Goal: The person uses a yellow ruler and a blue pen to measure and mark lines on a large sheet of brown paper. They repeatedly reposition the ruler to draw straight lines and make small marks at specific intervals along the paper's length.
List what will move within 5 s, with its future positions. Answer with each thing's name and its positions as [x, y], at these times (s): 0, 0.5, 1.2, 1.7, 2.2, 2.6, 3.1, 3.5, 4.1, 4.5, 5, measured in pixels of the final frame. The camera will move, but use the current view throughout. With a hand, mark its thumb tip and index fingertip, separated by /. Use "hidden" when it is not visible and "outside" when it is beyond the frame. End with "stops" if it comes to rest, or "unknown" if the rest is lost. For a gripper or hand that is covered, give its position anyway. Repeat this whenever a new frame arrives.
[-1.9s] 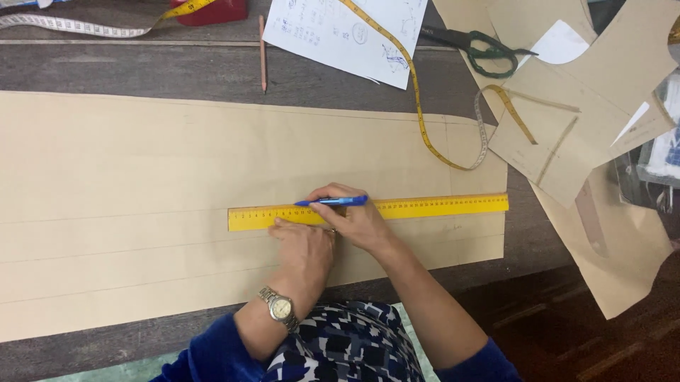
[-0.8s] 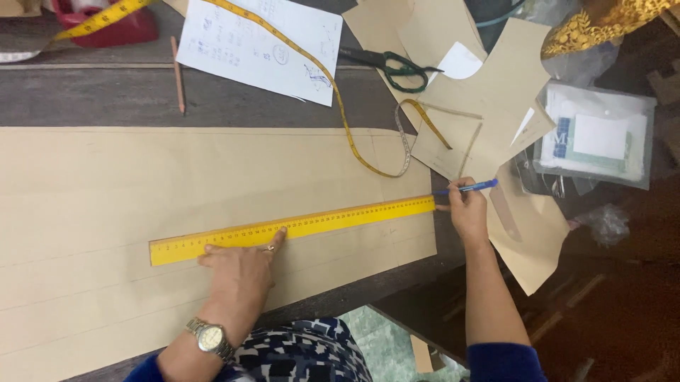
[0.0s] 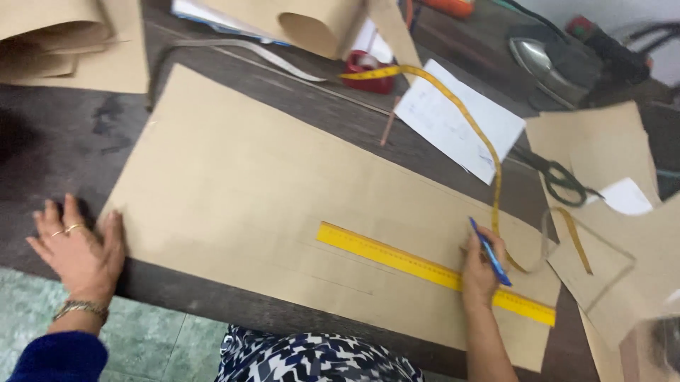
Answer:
blue pen: [490, 253] [278, 162] [191, 141] [188, 142] [189, 140] [191, 139] [191, 136] [192, 128] [426, 252] [494, 364] [526, 332]
left hand: [116, 217]/[73, 198] [128, 217]/[86, 196] [126, 224]/[90, 203] [125, 223]/[90, 203] [126, 223]/[91, 202] [125, 224]/[90, 203] [126, 224]/[91, 203] [120, 227]/[85, 206] [113, 229]/[78, 208] [125, 230]/[101, 204] [196, 250]/[189, 229]
right hand: [473, 236]/[477, 229] [249, 163]/[252, 162] [166, 155]/[166, 155] [168, 156]/[167, 156] [169, 155]/[168, 156] [169, 153]/[168, 153] [172, 151]/[171, 153] [172, 138]/[167, 141] [418, 234]/[420, 225] [496, 342]/[500, 335] [523, 311]/[526, 302]

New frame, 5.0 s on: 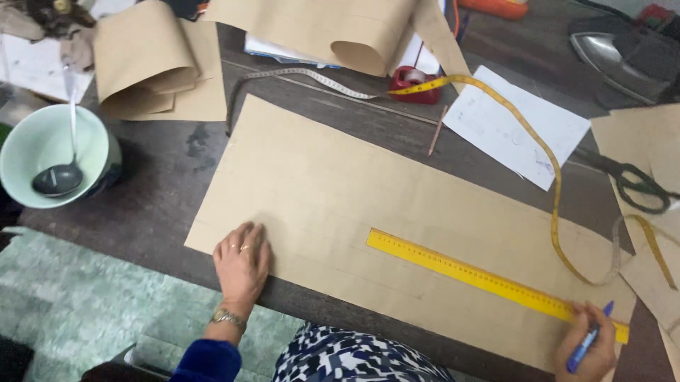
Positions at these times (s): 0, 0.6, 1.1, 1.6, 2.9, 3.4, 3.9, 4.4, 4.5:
blue pen: [590, 337] [633, 363] outside outside [673, 360] outside stops
yellow ruler: [493, 283] [493, 283] [479, 278] [465, 252] [477, 260] stops
left hand: [265, 243]/[260, 226] [329, 208]/[316, 182] [434, 281]/[442, 253] [427, 262]/[418, 240] [439, 268]/[443, 241] stops
right hand: [586, 315]/[589, 306] [627, 336]/[630, 330] outside [668, 341]/[668, 336] [648, 335]/[646, 333] [677, 342]/[679, 340] [678, 346]/[677, 342] [677, 348]/[671, 345] [678, 348]/[671, 345]

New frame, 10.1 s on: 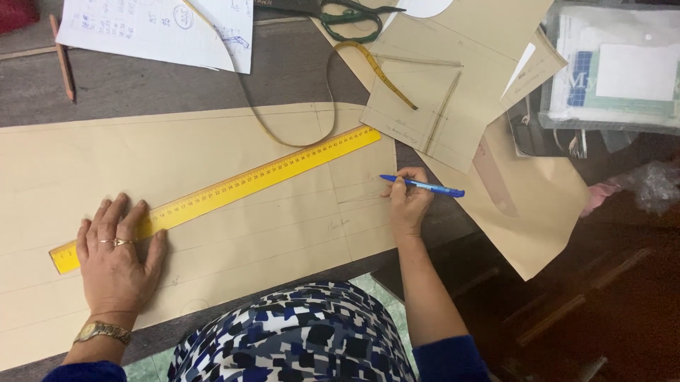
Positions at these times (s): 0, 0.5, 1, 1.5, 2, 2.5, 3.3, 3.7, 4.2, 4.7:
blue pen: [422, 185] [422, 184] [421, 183] [421, 183] [419, 181] [418, 157] [401, 155] [401, 154] [402, 155] [405, 163]
yellow ruler: [218, 195] [217, 195] [218, 195] [218, 194] [214, 193] [190, 174] [184, 166] [193, 165] [182, 176] [182, 176]
long sheet of brown paper: [143, 226] [143, 226] [143, 226] [143, 226] [139, 219] [127, 196] [123, 191] [160, 202] stops
brown paper bodice pattern piece: [457, 62] [457, 62] [457, 62] [457, 62] [465, 51] [477, 31] stops
left hand: [161, 234]/[143, 206] [162, 235]/[142, 205] [161, 234]/[142, 205] [160, 234]/[141, 204] [158, 234]/[138, 203] [134, 219]/[107, 188] [123, 219]/[97, 189] [120, 222]/[102, 196] [279, 157]/[286, 127] [292, 160]/[294, 133]
right hand: [400, 177]/[396, 176] [399, 178]/[395, 177] [397, 176]/[396, 176] [397, 177]/[396, 176] [419, 162]/[415, 152] [416, 142]/[413, 128] [389, 145]/[397, 131] [389, 144]/[397, 133] [390, 144]/[397, 134] [393, 150]/[391, 142]

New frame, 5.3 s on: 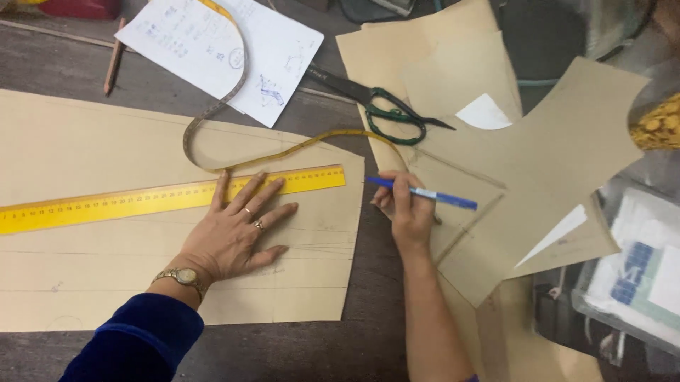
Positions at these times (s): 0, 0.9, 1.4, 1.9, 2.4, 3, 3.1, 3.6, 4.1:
blue pen: [422, 193] [398, 197] [378, 206] [375, 207] [374, 206] [407, 200] [401, 199] stops
right hand: [398, 179]/[379, 179] [367, 201]/[364, 200] [348, 219]/[346, 219] [347, 220]/[346, 220] [347, 220]/[345, 222] [374, 197]/[371, 198] [369, 199]/[365, 201] [365, 201]/[363, 205] [365, 203]/[362, 206]

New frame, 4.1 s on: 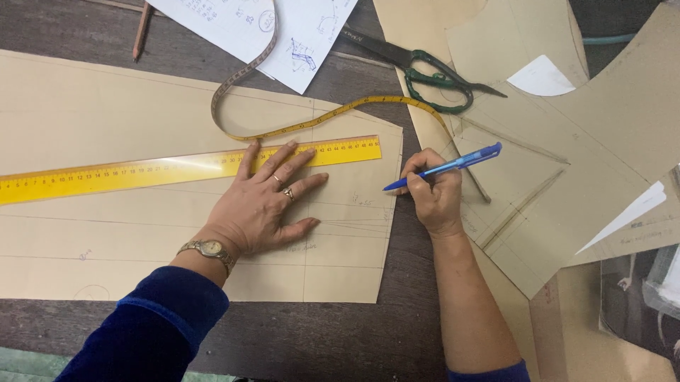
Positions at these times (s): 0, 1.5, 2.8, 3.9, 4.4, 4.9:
blue pen: [444, 168] [425, 176] [424, 175] [422, 176] [433, 174] [425, 172]
right hand: [406, 174]/[402, 177] [387, 189]/[384, 191] [390, 187]/[387, 188] [390, 192]/[386, 195] [392, 174]/[391, 175] [390, 177]/[388, 180]

